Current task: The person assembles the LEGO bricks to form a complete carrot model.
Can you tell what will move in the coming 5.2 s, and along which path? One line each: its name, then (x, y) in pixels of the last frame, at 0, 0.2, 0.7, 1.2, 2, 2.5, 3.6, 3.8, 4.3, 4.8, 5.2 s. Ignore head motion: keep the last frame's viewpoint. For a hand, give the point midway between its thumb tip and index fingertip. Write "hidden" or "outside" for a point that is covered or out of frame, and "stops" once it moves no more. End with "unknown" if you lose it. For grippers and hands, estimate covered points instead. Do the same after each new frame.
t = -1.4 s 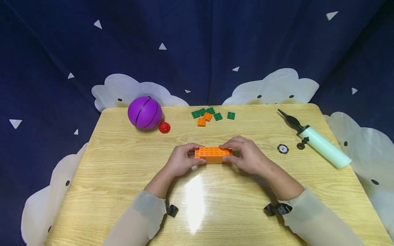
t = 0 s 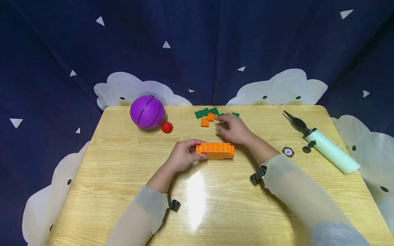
small orange LEGO brick: (211, 118) (211, 118) (212, 119) (217, 128) (224, 130) (218, 135) (211, 145) stops
right hand: (217, 124) (215, 121) (214, 123) (220, 129) (224, 129) (218, 133) (212, 144) (211, 144) (212, 145) (217, 135) (214, 130)

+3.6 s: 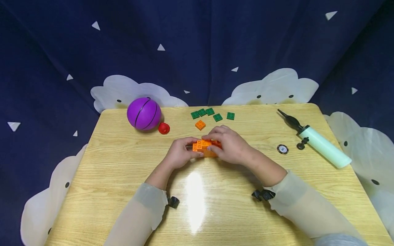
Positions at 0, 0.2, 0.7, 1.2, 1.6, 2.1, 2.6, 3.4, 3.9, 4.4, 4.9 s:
small orange LEGO brick: (200, 125) (200, 125) (200, 125) (200, 125) (200, 125) (200, 125) (205, 129) (216, 130) (219, 132) (218, 140) (217, 142)
right hand: (207, 143) (207, 143) (208, 144) (212, 134) (210, 129) (203, 128) (207, 131) (217, 131) (219, 132) (217, 140) (216, 143)

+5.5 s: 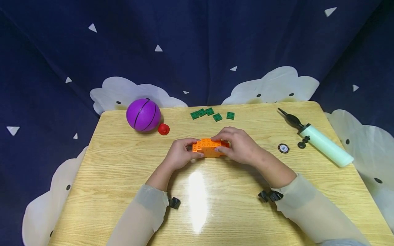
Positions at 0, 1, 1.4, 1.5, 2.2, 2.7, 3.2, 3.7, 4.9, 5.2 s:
green square LEGO plate: (230, 115) (230, 115) (230, 115) (230, 115) (230, 115) (230, 117) (231, 120) (230, 124) (221, 141) (221, 142)
right hand: (215, 144) (220, 137) (224, 128) (225, 127) (231, 118) (231, 117) (231, 120) (230, 124) (221, 142) (220, 143)

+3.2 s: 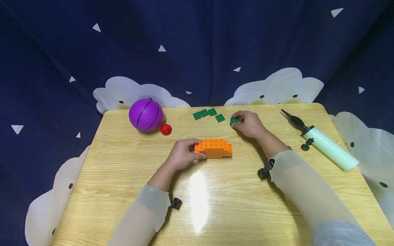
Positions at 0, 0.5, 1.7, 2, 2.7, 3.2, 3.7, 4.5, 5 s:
green square LEGO plate: (234, 121) (233, 125) (224, 143) stops
right hand: (234, 121) (233, 125) (224, 143) (223, 144) (223, 141) (225, 128) (226, 124) (221, 119) (221, 119)

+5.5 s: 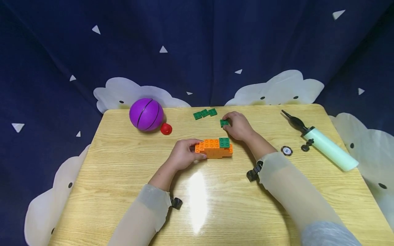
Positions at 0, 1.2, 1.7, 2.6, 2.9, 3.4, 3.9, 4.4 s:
green square LEGO plate: (225, 123) (218, 126) (214, 136) (214, 142) stops
right hand: (225, 122) (218, 126) (214, 136) (213, 142) (213, 143) (215, 144) (227, 150) (228, 151)

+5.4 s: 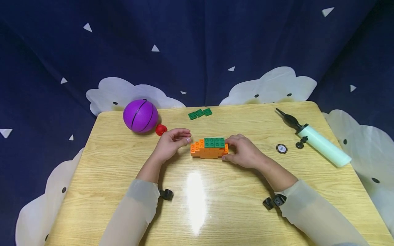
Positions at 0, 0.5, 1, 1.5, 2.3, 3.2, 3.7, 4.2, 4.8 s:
green square LEGO plate: (193, 115) (193, 115) (193, 115) (193, 116) (190, 121) (189, 126) (191, 131) (193, 137) (198, 143)
left hand: (192, 136) (193, 126) (194, 119) (195, 116) (192, 121) (191, 127) (193, 133) (195, 139) (200, 145)

